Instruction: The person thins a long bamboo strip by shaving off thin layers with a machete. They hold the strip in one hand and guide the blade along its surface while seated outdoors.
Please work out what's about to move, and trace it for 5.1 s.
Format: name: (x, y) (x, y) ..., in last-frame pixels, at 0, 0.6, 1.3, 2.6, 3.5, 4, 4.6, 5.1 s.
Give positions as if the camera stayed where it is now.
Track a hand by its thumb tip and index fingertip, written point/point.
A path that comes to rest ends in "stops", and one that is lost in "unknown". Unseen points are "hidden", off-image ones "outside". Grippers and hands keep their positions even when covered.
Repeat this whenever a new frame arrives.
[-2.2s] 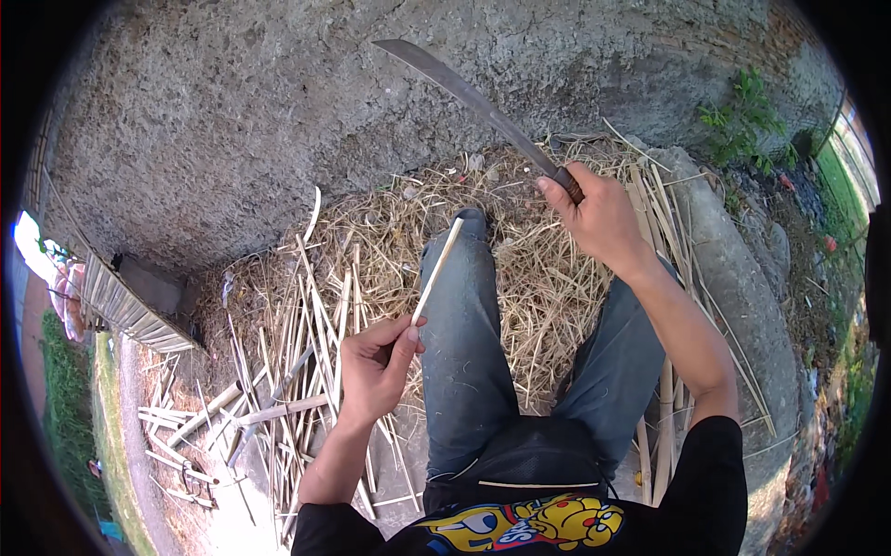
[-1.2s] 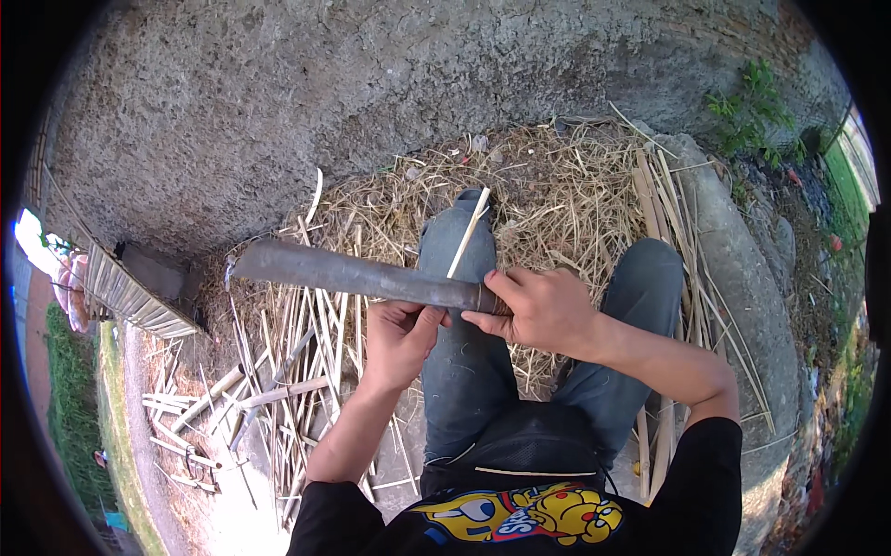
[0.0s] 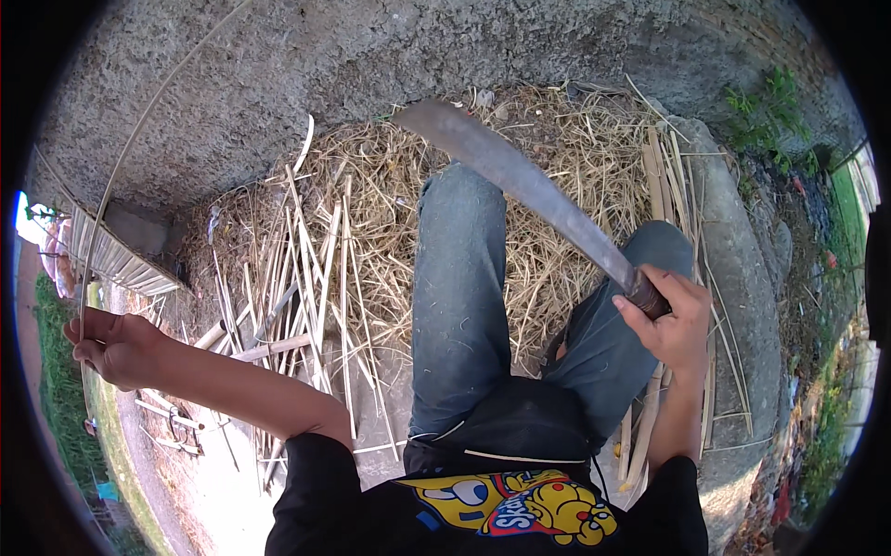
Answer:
machete with brown handle: (547, 199) (534, 322) (534, 322) (534, 322) (534, 322) (534, 322) (534, 322) (505, 317)
long thin bamboo strip: (125, 146) (448, 110) (427, 21) (563, 81) (565, 95) (561, 88) (544, 86) (388, 186)
left hand: (76, 341)/(73, 326) (243, 156)/(253, 133) (343, 11)/outside (568, 49)/(565, 51) (552, 40)/(550, 54) (552, 42)/(544, 54) (532, 44)/(524, 21) (386, 187)/(382, 185)
right hand: (626, 293)/(647, 273) (642, 240)/(670, 211) (576, 57)/(572, 51) (579, 174)/(577, 173) (586, 172)/(583, 162) (593, 176)/(584, 160) (604, 152)/(604, 153) (561, 342)/(550, 268)

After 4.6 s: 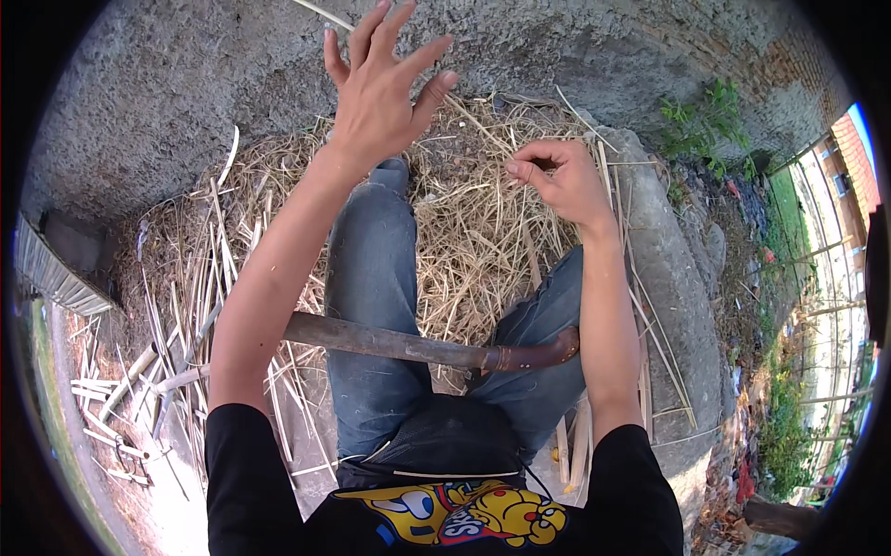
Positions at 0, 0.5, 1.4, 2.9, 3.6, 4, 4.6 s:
machete with brown handle: (432, 350) (401, 343) (371, 325) (321, 266) (327, 216) (327, 251) (325, 264)
long thin bamboo strip: (448, 96) (284, 210) (326, 319) (342, 329) (339, 331) (333, 341) (326, 344)
left hand: (433, 52)/(428, 28) (281, 212)/(278, 209) (335, 317)/(345, 320) (338, 335)/(347, 330) (333, 337)/(346, 339) (326, 343)/(342, 352) (320, 345)/(335, 361)
right hand: (510, 161)/(510, 163) (471, 359)/(455, 284) (429, 361)/(456, 336) (384, 275)/(439, 284) (378, 262)/(436, 272) (381, 268)/(437, 278) (373, 298)/(430, 299)

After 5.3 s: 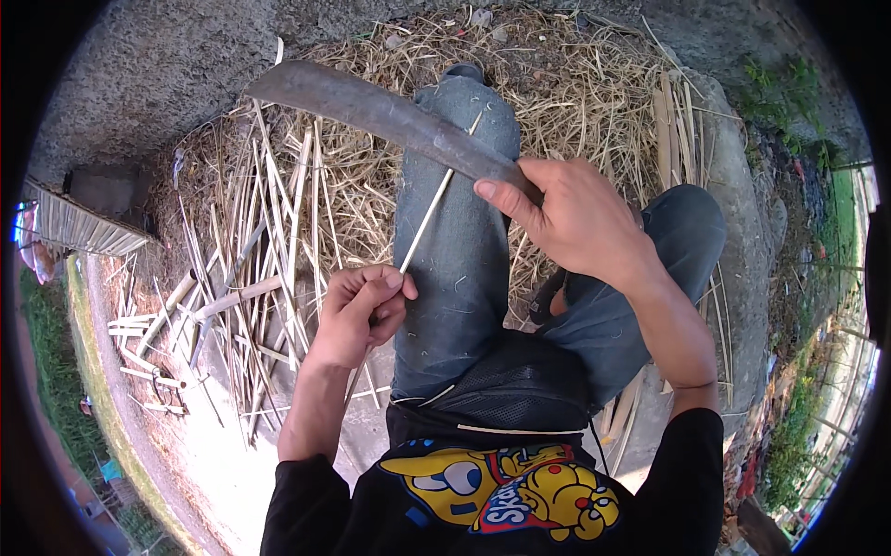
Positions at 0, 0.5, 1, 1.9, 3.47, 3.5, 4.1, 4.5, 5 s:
machete with brown handle: (436, 139) (430, 170) (429, 167) (426, 165) (423, 205) (419, 217) (449, 130) (440, 178) (412, 256)
right hand: (476, 201)/(538, 216) (482, 203)/(545, 216) (481, 203)/(545, 219) (476, 212)/(540, 225) (477, 231)/(529, 248) (473, 238)/(529, 250) (495, 178)/(549, 200) (483, 212)/(540, 226) (463, 287)/(523, 275)

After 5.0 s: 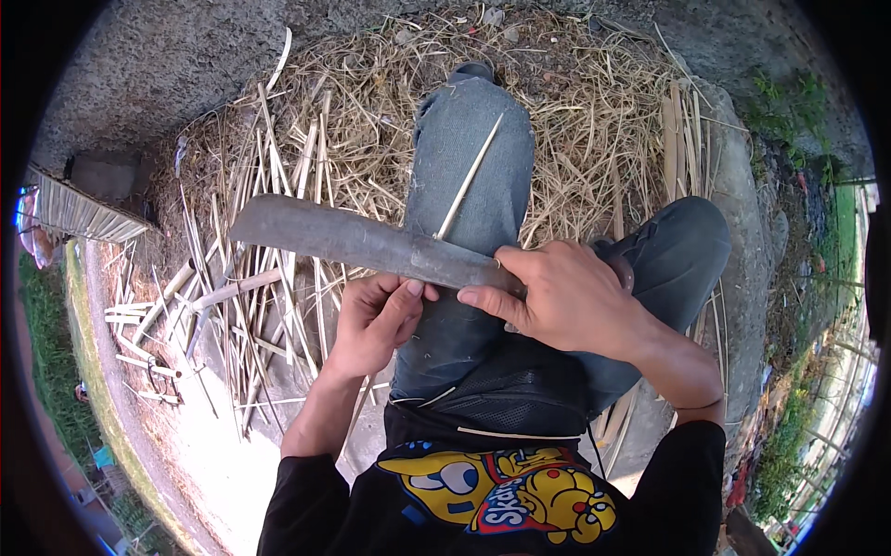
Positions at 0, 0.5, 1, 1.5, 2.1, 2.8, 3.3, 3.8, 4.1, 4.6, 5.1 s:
machete with brown handle: (420, 257) (420, 260) (467, 105) (498, 90) (462, 149) (432, 235) (421, 258) (450, 174) (424, 253) (452, 178) (489, 93)
long thin bamboo strip: (416, 281) (421, 282) (425, 261) (416, 282) (404, 286) (423, 275) stops
left hand: (414, 278)/(431, 295) (420, 271)/(437, 291) (419, 261)/(442, 277) (410, 281)/(435, 275) (397, 287)/(418, 281) (419, 281)/(437, 266) (424, 270)/(437, 261) (424, 282)/(434, 266) (429, 282)/(438, 263) (423, 289)/(432, 273) (422, 288)/(430, 274)
right hand: (472, 291)/(531, 281) (467, 290)/(529, 276) (516, 185)/(571, 199) (539, 159)/(585, 188) (516, 225)/(564, 237) (485, 276)/(538, 273) (470, 287)/(531, 268) (489, 226)/(552, 228) (473, 276)/(536, 264) (493, 226)/(554, 224) (518, 163)/(573, 183)

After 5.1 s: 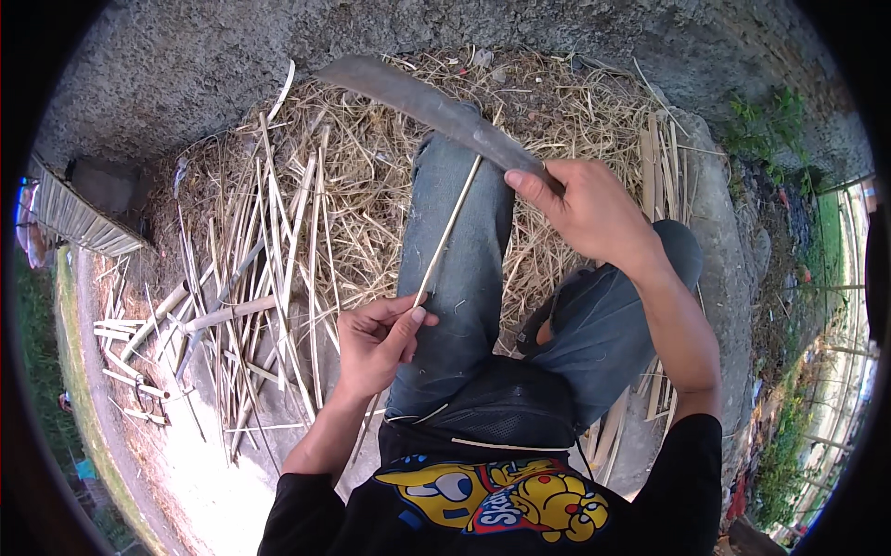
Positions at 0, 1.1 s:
machete with brown handle: (476, 133) (444, 176)
left hand: (416, 308)/(423, 296) (398, 298)/(424, 302)
right hand: (501, 195)/(550, 211) (479, 222)/(534, 231)

